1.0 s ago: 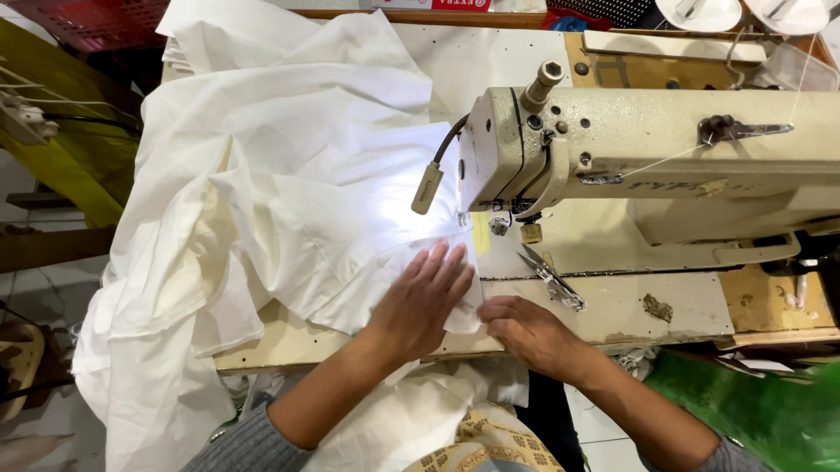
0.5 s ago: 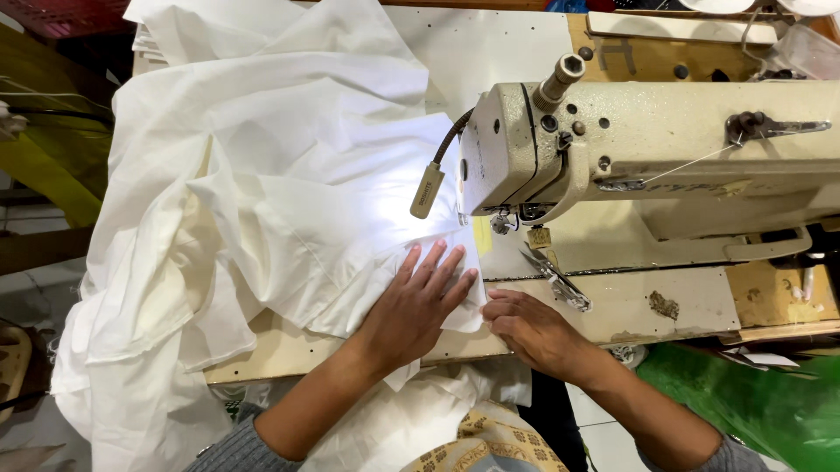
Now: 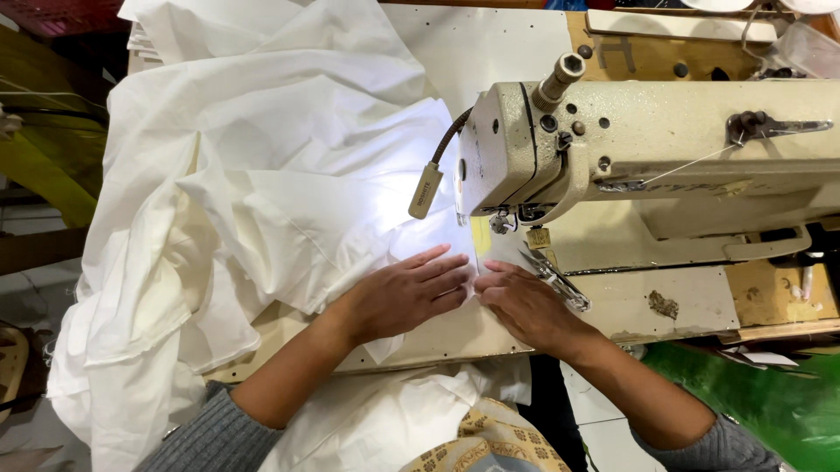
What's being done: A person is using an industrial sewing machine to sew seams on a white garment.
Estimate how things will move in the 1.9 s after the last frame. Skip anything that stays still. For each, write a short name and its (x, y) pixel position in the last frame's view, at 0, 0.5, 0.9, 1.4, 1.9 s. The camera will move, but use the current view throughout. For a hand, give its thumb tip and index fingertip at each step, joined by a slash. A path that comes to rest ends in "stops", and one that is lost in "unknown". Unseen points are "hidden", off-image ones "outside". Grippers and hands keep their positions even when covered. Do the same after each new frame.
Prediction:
white garment: (256, 197) (251, 200) (249, 199) (241, 193) (239, 190)
left hand: (437, 296)/(470, 288) (443, 263)/(453, 259) (441, 253)/(451, 253) (434, 236)/(443, 245) (440, 225)/(448, 224)
right hand: (485, 302)/(480, 300) (479, 265)/(474, 265) (481, 263)/(473, 260) (596, 256)/(591, 231) (743, 276)/(743, 245)

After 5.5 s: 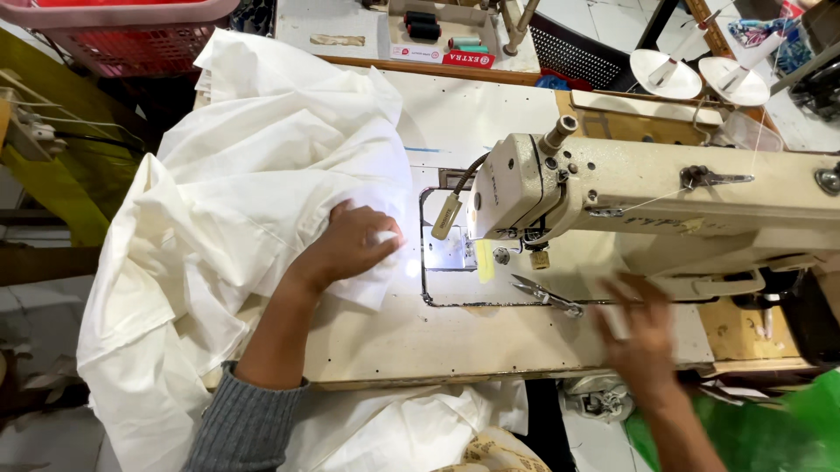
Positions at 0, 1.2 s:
white garment: (243, 216) (276, 266)
left hand: (401, 239)/(398, 241) (492, 346)/(506, 334)
right hand: (622, 292)/(632, 283) (471, 340)/(472, 290)

